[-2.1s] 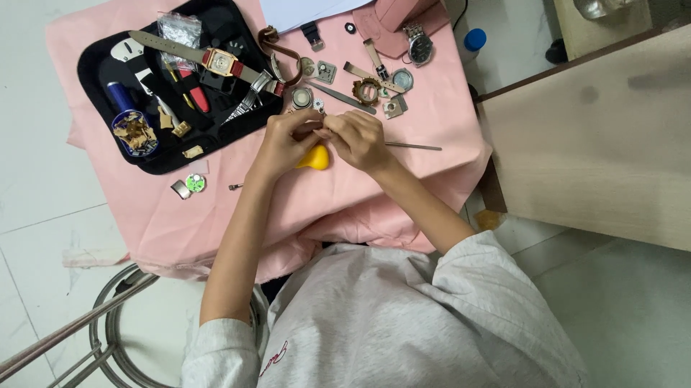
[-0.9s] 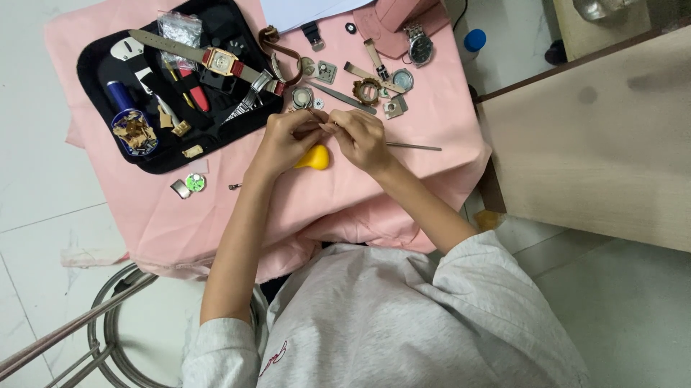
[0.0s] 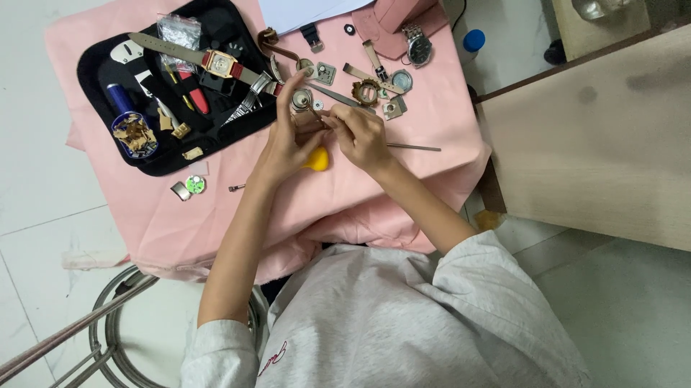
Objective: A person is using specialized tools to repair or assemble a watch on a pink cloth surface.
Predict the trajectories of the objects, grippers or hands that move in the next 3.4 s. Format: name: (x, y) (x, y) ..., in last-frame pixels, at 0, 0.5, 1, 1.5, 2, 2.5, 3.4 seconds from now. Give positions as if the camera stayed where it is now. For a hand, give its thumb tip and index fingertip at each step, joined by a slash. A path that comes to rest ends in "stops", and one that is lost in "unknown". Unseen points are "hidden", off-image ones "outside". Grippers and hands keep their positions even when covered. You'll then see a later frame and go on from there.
small watchmaker's hammer with white tip: (397, 145) (397, 145) (397, 145) (387, 133) (391, 129) (395, 138) (398, 136)
left hand: (322, 130)/(299, 74) (326, 132)/(331, 124) (328, 130)/(334, 129) stops
right hand: (329, 115)/(329, 115) (328, 114)/(333, 116) (379, 124)/(386, 111) (403, 141)/(408, 140) (411, 134)/(404, 152) (413, 142)/(408, 157) (416, 142)/(406, 156)

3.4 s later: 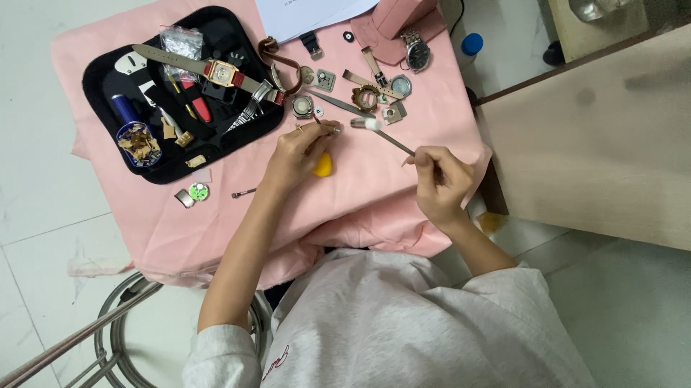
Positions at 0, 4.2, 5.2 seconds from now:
right hand: (415, 147)/(405, 161) outside outside

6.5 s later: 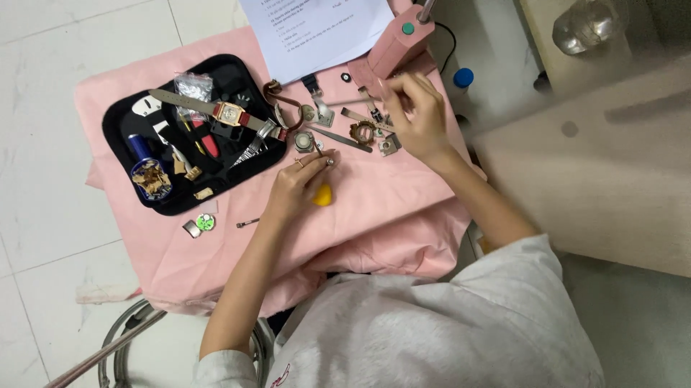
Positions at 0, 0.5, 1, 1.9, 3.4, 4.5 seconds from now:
small watchmaker's hammer with white tip: (356, 102) (375, 165) (362, 157) (371, 147) (358, 155) (363, 147)
right hand: (384, 91)/(388, 98) (390, 145)/(406, 163) (378, 139)/(393, 157) (375, 130)/(394, 153) (369, 133)/(387, 149) (371, 128)/(384, 142)

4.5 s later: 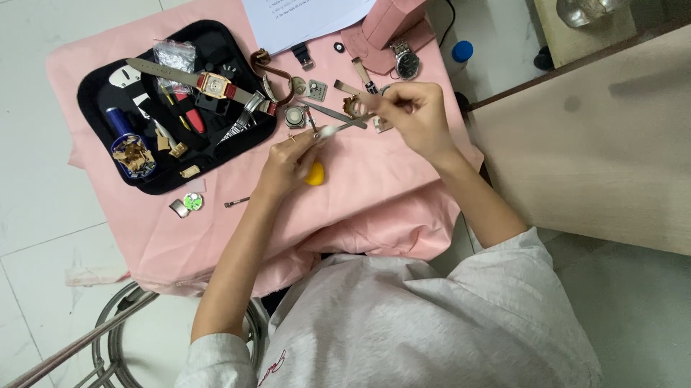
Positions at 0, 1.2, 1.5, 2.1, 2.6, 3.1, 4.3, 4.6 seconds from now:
small watchmaker's hammer with white tip: (354, 122) (365, 153) (365, 153) (364, 139) (356, 127) (349, 114) (346, 119) (354, 120)
left hand: (316, 147)/(319, 146) (315, 138)/(323, 134) (316, 139)/(321, 132) (315, 140)/(320, 133) (313, 140)/(316, 135) (313, 143)/(316, 127) (314, 143)/(317, 131) (314, 144)/(317, 132)
right hand: (363, 102)/(376, 116) (374, 140)/(384, 148) (374, 140)/(384, 147) (377, 131)/(381, 143) (362, 110)/(375, 136) (365, 102)/(382, 119) (357, 107)/(375, 119) (362, 107)/(376, 119)

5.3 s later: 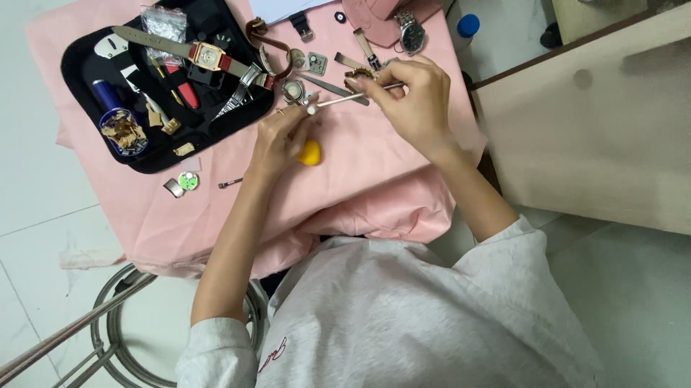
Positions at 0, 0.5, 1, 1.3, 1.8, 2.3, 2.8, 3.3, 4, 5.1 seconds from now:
small watchmaker's hammer with white tip: (348, 98) (354, 82) (312, 135) (311, 143) (341, 124) (355, 111) (357, 109) (353, 112) (352, 103) (363, 109)
thin brown watch strap piece: (302, 95) (301, 98) (307, 107) (310, 107) (306, 105) (318, 100) (317, 101) (313, 99) stops
small metal punch: (310, 106) (312, 105) (319, 108) (325, 114) (321, 117) hidden hidden hidden hidden (314, 113)
left hand: (308, 125)/(314, 106) (313, 123)/(313, 110) (313, 125)/(319, 118) (320, 119)/(321, 117) (321, 115)/(321, 117) (314, 123)/(322, 117) stops
right hand: (357, 83)/(375, 93) (359, 103)/(375, 90) (315, 113)/(314, 103) (324, 115)/(319, 111) (348, 125)/(358, 119) (374, 104)/(387, 127) (374, 103)/(383, 115) (369, 101)/(379, 120) (368, 99)/(378, 108) (373, 102)/(384, 113)

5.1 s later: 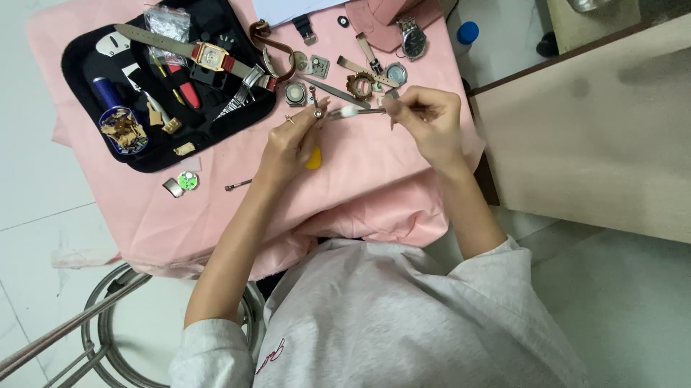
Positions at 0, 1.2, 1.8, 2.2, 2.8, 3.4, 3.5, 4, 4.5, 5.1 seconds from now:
thin brown watch strap piece: (314, 98) (305, 99) (311, 110) (315, 117) (314, 118) (325, 115) (322, 113) (306, 104) (314, 103) (314, 99)
left hand: (317, 121)/(323, 114) (317, 117)/(318, 114) (318, 112)/(310, 115) (315, 105)/(307, 107) (309, 100)/(302, 107) (323, 111)/(318, 112) (323, 110)/(317, 112) (328, 113)/(325, 112) (327, 118)/(328, 114) (321, 121)/(322, 119)
right hand: (378, 104)/(388, 116) (366, 117)/(381, 118) (367, 118)/(382, 119) (366, 118)/(381, 119) (366, 118)/(381, 120) (365, 118)/(381, 120) (368, 114)/(382, 119) (385, 105)/(393, 121) (380, 112)/(393, 123) (368, 114)/(380, 127)

